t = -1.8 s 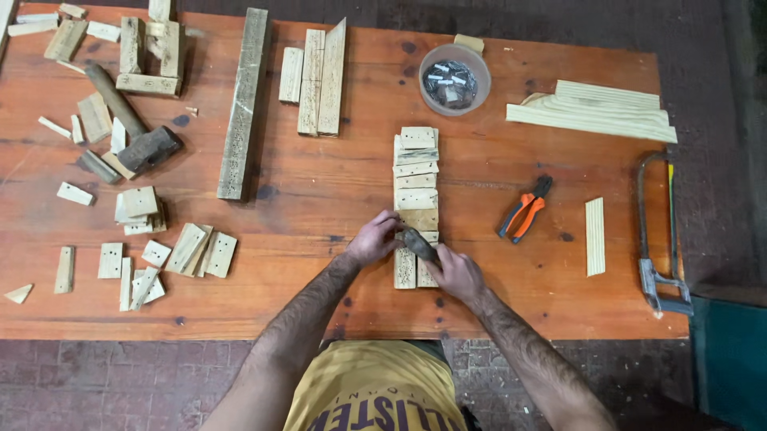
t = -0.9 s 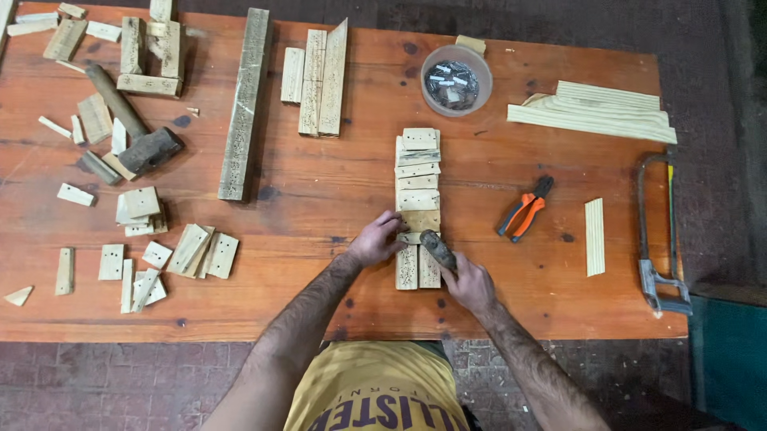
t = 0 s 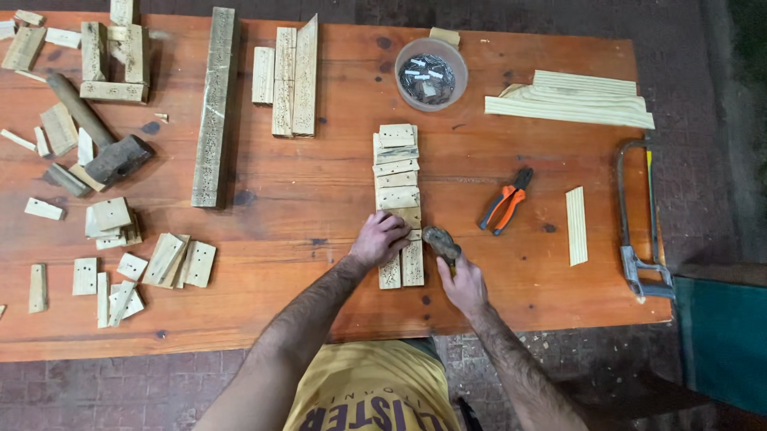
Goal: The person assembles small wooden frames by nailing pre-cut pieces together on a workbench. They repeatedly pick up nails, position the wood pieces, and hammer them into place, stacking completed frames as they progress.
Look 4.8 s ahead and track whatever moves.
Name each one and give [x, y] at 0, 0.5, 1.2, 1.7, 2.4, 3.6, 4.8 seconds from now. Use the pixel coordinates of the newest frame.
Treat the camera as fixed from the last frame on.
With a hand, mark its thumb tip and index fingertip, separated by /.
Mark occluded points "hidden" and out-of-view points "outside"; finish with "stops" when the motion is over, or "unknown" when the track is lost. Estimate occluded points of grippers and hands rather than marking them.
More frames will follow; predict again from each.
hammer with yellow handle: [451, 255] [450, 256] [450, 256] [448, 251] [447, 251] [457, 246] [462, 232]
left hand: [409, 240]/[409, 232] [410, 241]/[410, 233] [409, 243]/[412, 239] [408, 242]/[410, 239] [409, 242]/[410, 239] [409, 242]/[402, 239] [384, 223]/[372, 209]
right hand: [441, 261]/[450, 253] [441, 260]/[451, 247] [441, 260]/[450, 259] [437, 255]/[448, 254] [433, 255]/[448, 252] [447, 250]/[457, 248] [414, 229]/[426, 231]

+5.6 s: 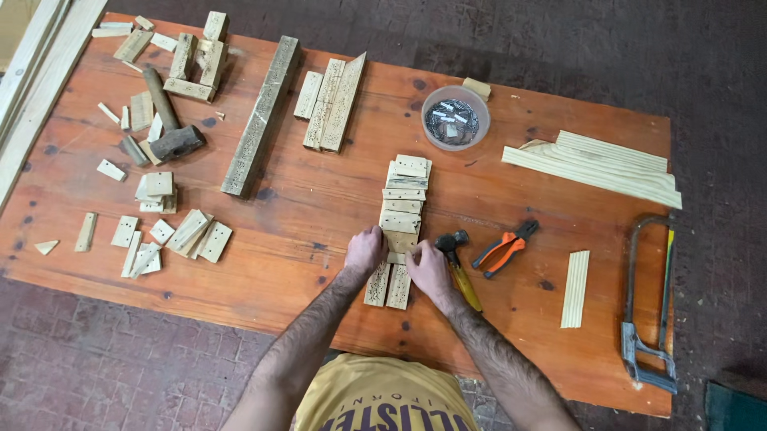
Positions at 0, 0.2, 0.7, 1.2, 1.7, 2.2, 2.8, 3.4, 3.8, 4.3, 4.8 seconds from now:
small narrow wooden slat: [187, 230] [187, 230] [187, 230] [187, 230] [187, 230] [186, 232] [195, 228] [297, 220] [375, 265] stops
left hand: [385, 239]/[379, 239] [383, 239]/[376, 238] [370, 234]/[365, 234] [337, 240]/[338, 235] [260, 253]/[261, 248] [167, 260]/[154, 251] [181, 250]/[165, 236] [277, 231]/[272, 213] [353, 269]/[354, 254] stops
right hand: [405, 256]/[416, 258] [405, 250]/[421, 236] [392, 255]/[404, 229] [357, 248]/[362, 227] [258, 253]/[253, 245] [200, 238]/[188, 218] [206, 229]/[193, 211] [305, 234]/[309, 213] [382, 279]/[392, 260] [389, 278]/[398, 260] [390, 276]/[400, 260]

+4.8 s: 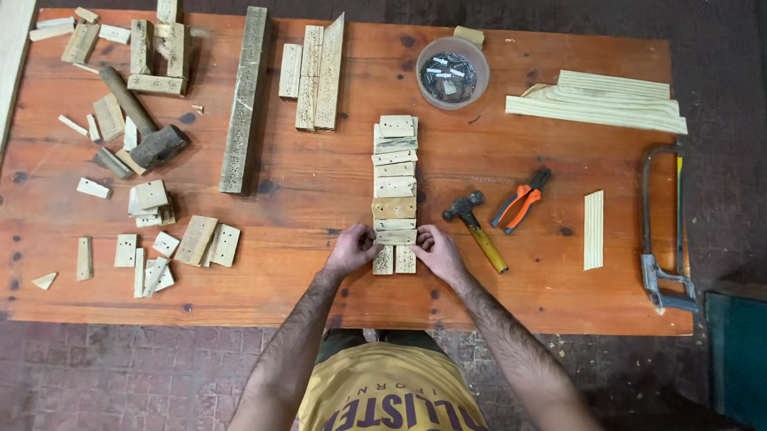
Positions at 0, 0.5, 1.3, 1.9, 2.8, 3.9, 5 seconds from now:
small metal nail: hidden hidden hidden hidden hidden [451, 82] [411, 231]
left hand: [379, 247]/[372, 238] [365, 227]/[358, 223] [394, 170]/[389, 169] [425, 92]/[426, 90] [433, 78]/[433, 86] [448, 87]/[452, 71] [380, 233]/[379, 226]
right hand: [411, 248]/[418, 230] [414, 244]/[424, 227] [453, 184]/[455, 178] [459, 98]/[458, 94] [443, 92]/[447, 90] [448, 90]/[454, 83] [416, 236]/[415, 227]

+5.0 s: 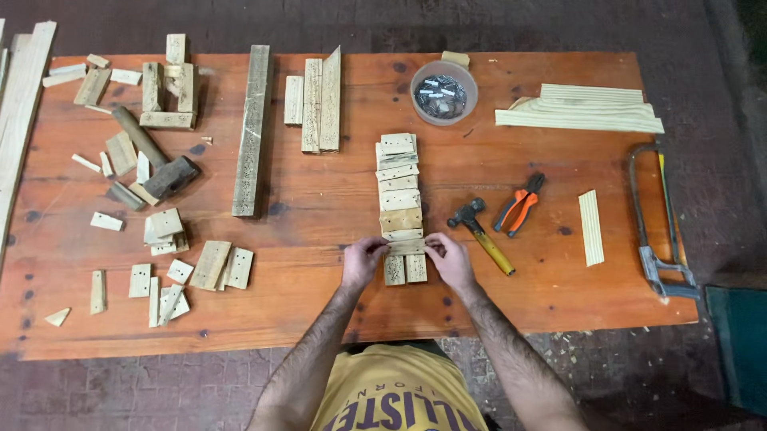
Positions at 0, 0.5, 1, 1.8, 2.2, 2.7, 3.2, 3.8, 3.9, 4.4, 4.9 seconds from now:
hammer with yellow handle: [481, 235] [481, 235] [481, 235] [481, 235] [481, 235] [478, 231] [476, 252] [457, 251] [457, 249] [452, 253] [450, 256]
left hand: [389, 249]/[387, 242] [387, 246]/[389, 241] [387, 252]/[393, 251] [389, 251]/[391, 249] [403, 259]/[406, 242] [410, 253]/[407, 239] [414, 254]/[406, 243] stops
right hand: [424, 248]/[423, 239] [418, 252]/[418, 247] [418, 251]/[418, 248] [418, 254]/[418, 253] [454, 245]/[448, 240] [475, 241]/[486, 229] [467, 252]/[466, 236] [438, 252]/[444, 231] [437, 248]/[441, 232] [424, 254]/[435, 241] [424, 255]/[435, 241]

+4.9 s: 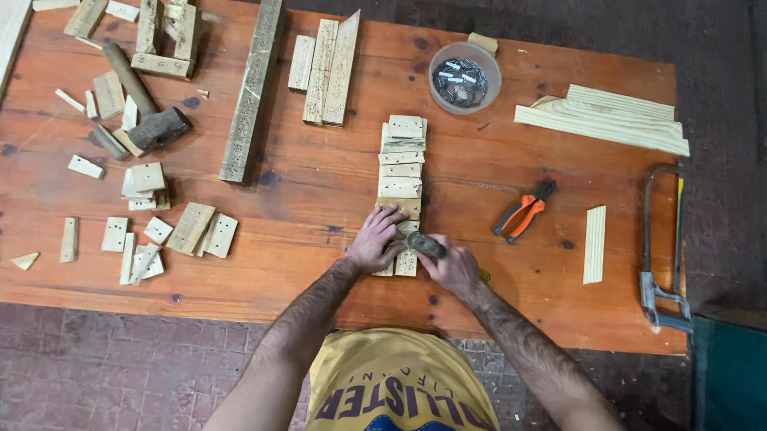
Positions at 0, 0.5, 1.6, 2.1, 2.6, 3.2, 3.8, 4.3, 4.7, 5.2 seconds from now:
hammer with yellow handle: [445, 255] [443, 251] [443, 259] [441, 259] [440, 259] [465, 250] [466, 255] [442, 257] [452, 260] [455, 249]
right hand: [417, 250]/[431, 237] [417, 248]/[429, 233] [413, 254]/[425, 238] [413, 259]/[424, 238] [412, 259]/[424, 239] [446, 253]/[458, 234] [458, 267]/[473, 254] [442, 265]/[454, 253] [447, 264]/[454, 255] [449, 260]/[460, 250]

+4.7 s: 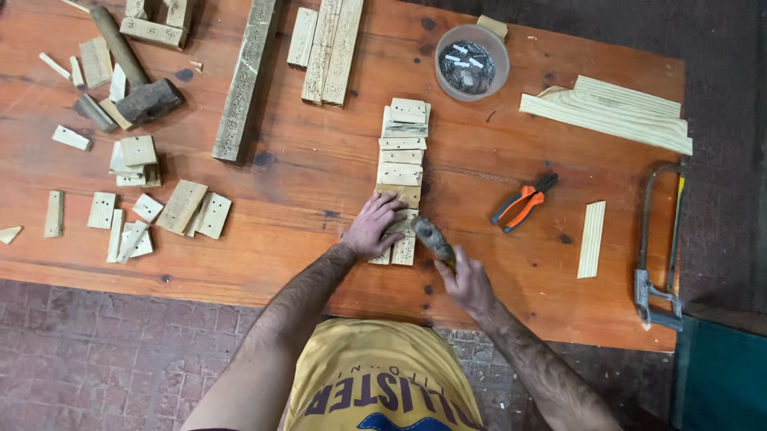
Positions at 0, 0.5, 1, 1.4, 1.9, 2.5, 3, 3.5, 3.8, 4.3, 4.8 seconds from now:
hammer with yellow handle: [446, 254] [450, 242] [416, 243] [411, 242] [416, 249] [407, 247] [404, 244] [421, 238] [455, 216] [460, 210] [461, 214]
left hand: [404, 236]/[406, 217] [402, 239]/[404, 216] [378, 234]/[379, 216] [378, 236]/[378, 221] [377, 235]/[377, 221] [375, 235]/[375, 215] [375, 236]/[376, 211] [374, 237]/[377, 214] [377, 235]/[378, 223] [376, 228]/[375, 225] [380, 222]/[382, 207]
right hand: [441, 257]/[448, 249] [443, 253]/[455, 244] [413, 251]/[421, 247] [408, 252]/[421, 242] [408, 255]/[420, 248] [404, 257]/[410, 247] [401, 254]/[410, 242] [413, 253]/[416, 243] [445, 224]/[459, 221] [454, 218]/[468, 211] [423, 223]/[427, 211]

